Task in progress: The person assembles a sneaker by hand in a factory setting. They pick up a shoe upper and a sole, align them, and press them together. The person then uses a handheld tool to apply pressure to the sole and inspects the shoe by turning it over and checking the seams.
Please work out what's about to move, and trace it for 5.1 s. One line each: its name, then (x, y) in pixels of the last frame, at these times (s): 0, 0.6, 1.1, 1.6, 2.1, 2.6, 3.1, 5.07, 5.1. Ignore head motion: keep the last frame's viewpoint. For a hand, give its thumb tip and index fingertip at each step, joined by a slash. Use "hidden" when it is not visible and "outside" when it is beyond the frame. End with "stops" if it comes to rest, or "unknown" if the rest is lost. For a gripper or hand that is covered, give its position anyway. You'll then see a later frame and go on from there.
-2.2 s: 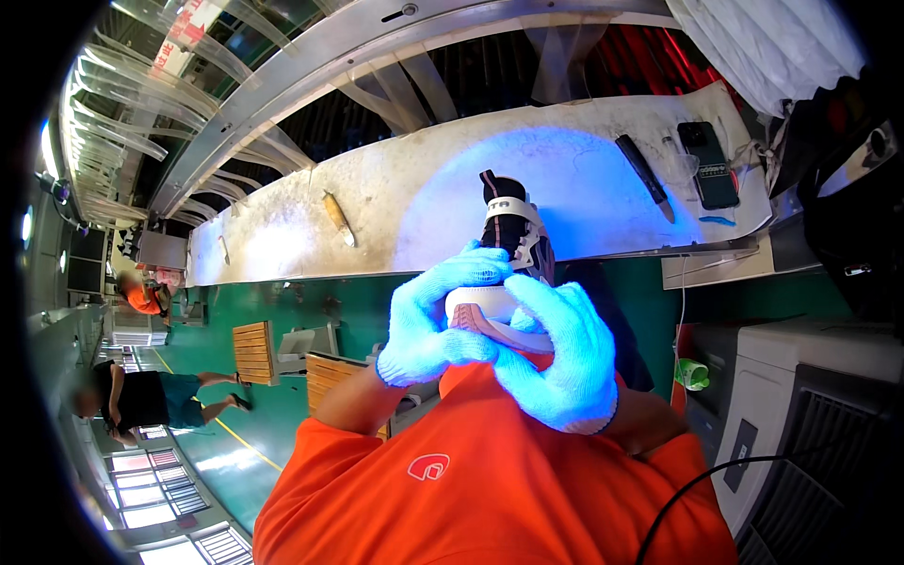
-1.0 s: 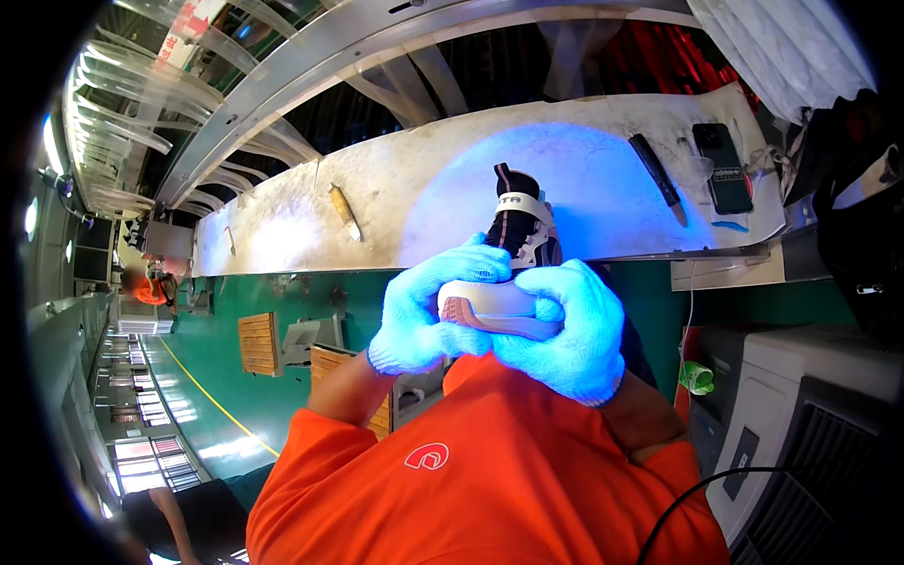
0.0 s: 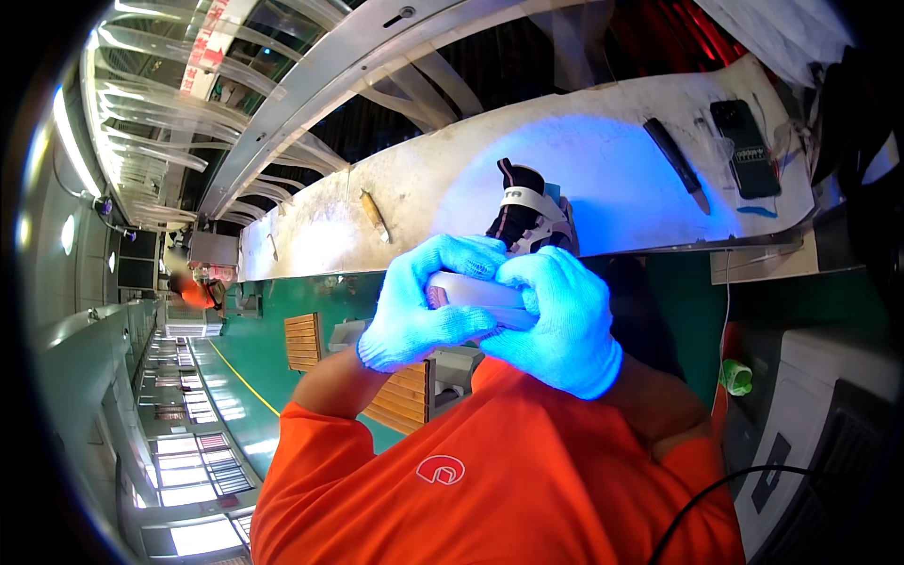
black, white and pink sneaker: (514, 247) (520, 257) (514, 244) (500, 229) (515, 214) (519, 229) (509, 223) (501, 228) (501, 229)
left hand: (487, 324)/(487, 275) (486, 325)/(476, 265) (471, 319)/(465, 260) (464, 293)/(453, 247) (481, 296)/(473, 242) (492, 279)/(472, 230) (478, 281)/(465, 231) (458, 283)/(452, 216) (457, 283)/(451, 216)
right hand: (478, 325)/(506, 277) (500, 334)/(531, 286) (496, 316)/(515, 273) (469, 301)/(483, 247) (476, 297)/(494, 237) (501, 307)/(535, 270) (504, 292)/(536, 251) (509, 286)/(539, 226) (509, 287)/(538, 227)

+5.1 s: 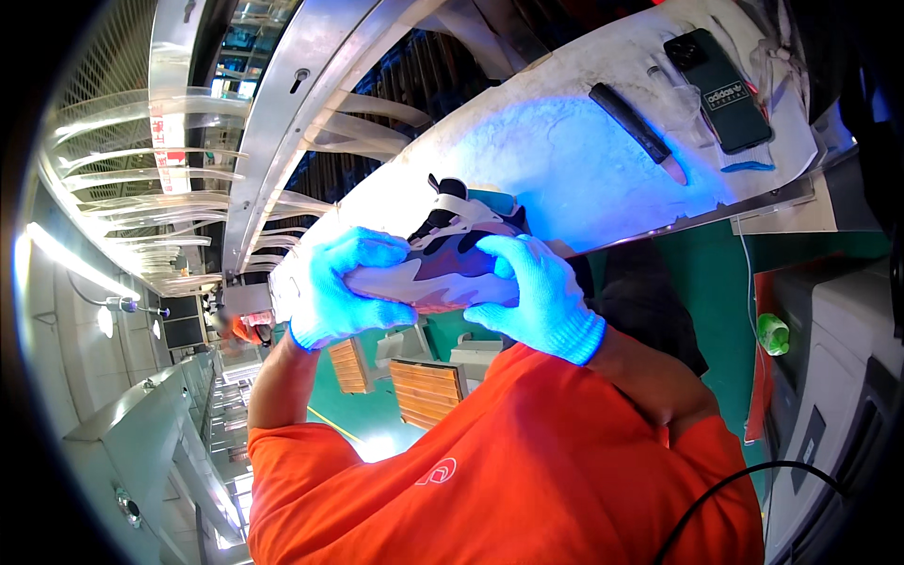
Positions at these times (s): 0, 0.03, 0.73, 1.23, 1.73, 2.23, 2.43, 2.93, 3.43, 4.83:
black, white and pink sneaker: (448, 258) (447, 259) (435, 258) (439, 261) (452, 257) (445, 264) (442, 274) (544, 246) (544, 292) (448, 321)
left hand: (413, 324)/(395, 261) (413, 324)/(394, 261) (410, 323)/(398, 266) (405, 285)/(420, 246) (447, 300)/(436, 264) (474, 264)/(449, 252) (400, 270)/(431, 247) (537, 339)/(530, 304) (555, 352)/(539, 318) (466, 414)/(439, 401)
right hand: (475, 309)/(487, 246) (475, 310)/(487, 247) (468, 305)/(475, 231) (457, 304)/(457, 238) (452, 301)/(452, 241) (450, 292)/(447, 224) (491, 313)/(489, 225) (556, 310)/(570, 225) (516, 389)/(553, 234) (411, 428)/(448, 337)

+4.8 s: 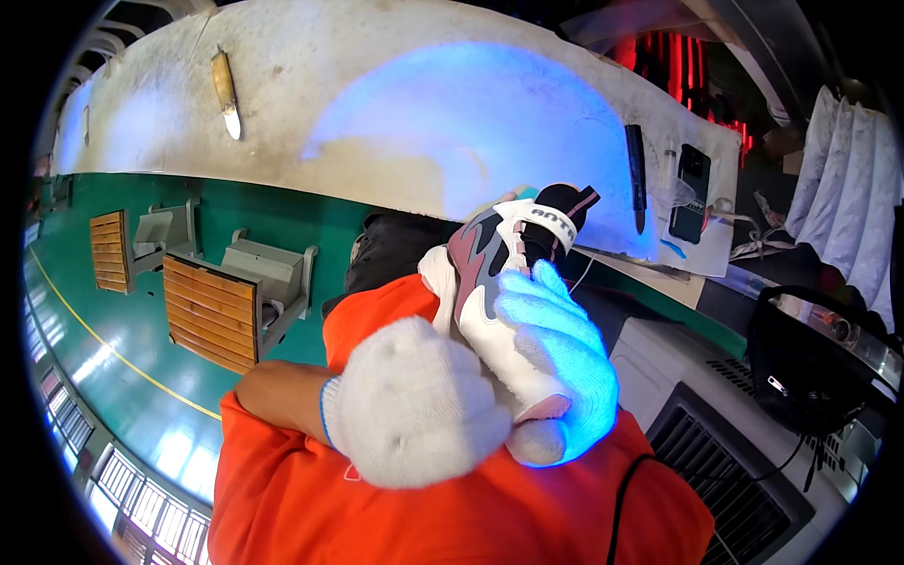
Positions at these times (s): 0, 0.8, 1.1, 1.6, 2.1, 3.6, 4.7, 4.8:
black, white and pink sneaker: (494, 299) (543, 293) (545, 291) (551, 290) (556, 295) (537, 267) (544, 211) (526, 190)
left hand: (490, 417)/(497, 414) (539, 399)/(546, 383) (536, 399)/(540, 366) (534, 410)/(558, 374) (538, 405)/(557, 377) (509, 368)/(517, 337) (536, 262)/(573, 191) (490, 217)/(528, 115)
right hand: (512, 464)/(510, 326) (531, 425)/(562, 377) (547, 437)/(582, 394) (558, 397)/(576, 371) (559, 420)/(542, 385) (518, 386)/(537, 355) (527, 258)/(567, 195) (526, 255)/(568, 194)

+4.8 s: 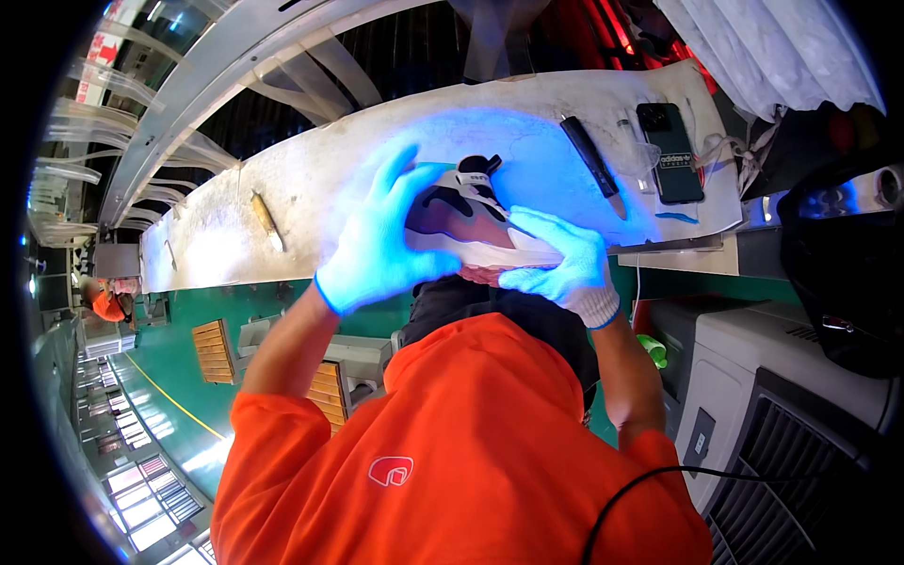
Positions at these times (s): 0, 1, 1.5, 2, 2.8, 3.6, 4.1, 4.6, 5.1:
black, white and pink sneaker: (470, 226) (472, 225) (473, 219) (450, 228) (483, 170) (495, 192) (477, 195) (465, 258) (465, 323)
left hand: (449, 259)/(434, 168) (458, 275)/(452, 251) (469, 256)/(468, 227) (400, 201)/(402, 159) (441, 239)/(434, 148) (465, 251)/(461, 144) (436, 211)/(487, 119) (483, 326)/(455, 243) (476, 375)/(452, 315)
right hand: (503, 281)/(519, 213) (502, 284)/(512, 218) (479, 272)/(502, 203) (525, 225)/(552, 190) (560, 143)/(522, 181) (584, 261)/(565, 97) (520, 204)/(527, 166) (460, 339)/(468, 290) (466, 374)/(468, 341)

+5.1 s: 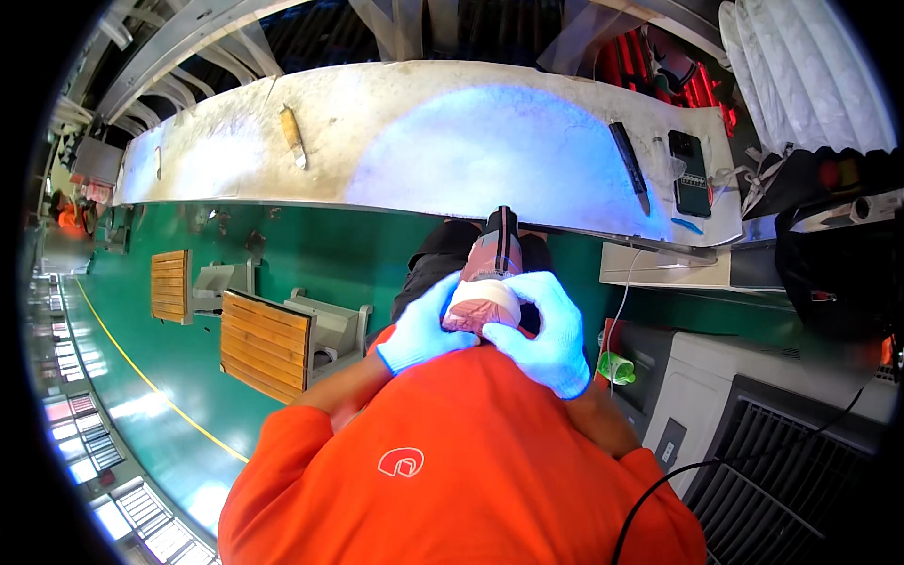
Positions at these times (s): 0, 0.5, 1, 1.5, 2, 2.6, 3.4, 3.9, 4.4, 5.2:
black, white and pink sneaker: (489, 280) (490, 283) (487, 277) (488, 270) (487, 269) (487, 272) (519, 225) (546, 229) (567, 228) (426, 190)
black-handled knife tool: (630, 165) (630, 165) (630, 165) (630, 165) (630, 165) (630, 165) (630, 165) (630, 165) (630, 165) (575, 177)
left hand: (482, 340)/(464, 277) (474, 333)/(469, 302) (476, 334)/(461, 306) (480, 327)/(458, 296) (475, 327)/(453, 289) (485, 329)/(476, 231) (526, 312)/(505, 172) (553, 312)/(542, 202) (567, 311)/(573, 243) (400, 268)/(363, 137)
right hand: (490, 326)/(504, 289) (492, 346)/(500, 302) (484, 329)/(499, 295) (485, 313)/(497, 287) (482, 314)/(496, 287) (481, 315)/(534, 226) (529, 308)/(564, 172) (546, 301)/(564, 178) (523, 297)/(588, 213) (562, 157)/(566, 161)

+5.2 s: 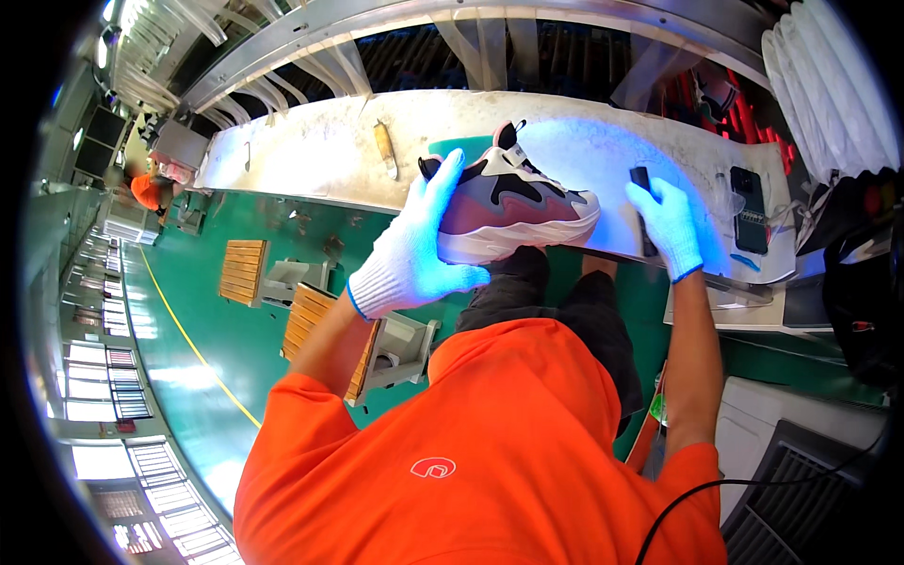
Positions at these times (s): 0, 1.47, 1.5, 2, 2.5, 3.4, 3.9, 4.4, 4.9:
black, white and pink sneaker: (508, 205) (501, 189) (501, 190) (494, 190) (492, 193) (498, 188) (508, 185) (508, 197) (524, 180)
black-handled knife tool: (643, 209) (574, 168) (572, 168) (557, 166) (555, 166) (554, 157) (575, 183) (583, 198) (625, 177)
left hand: (477, 273)/(457, 152) (485, 247)/(462, 158) (482, 246)/(461, 159) (488, 230)/(462, 166) (477, 226)/(454, 164) (490, 222)/(456, 133) (496, 223)/(473, 143) (507, 233)/(459, 145) (482, 160)/(466, 138)
right hand: (632, 189)/(636, 194) (612, 116)/(584, 134) (611, 116)/(581, 133) (582, 114)/(557, 136) (572, 114)/(551, 135) (561, 115)/(541, 134) (549, 199)/(561, 158) (528, 237)/(548, 184) (594, 144)/(593, 144)

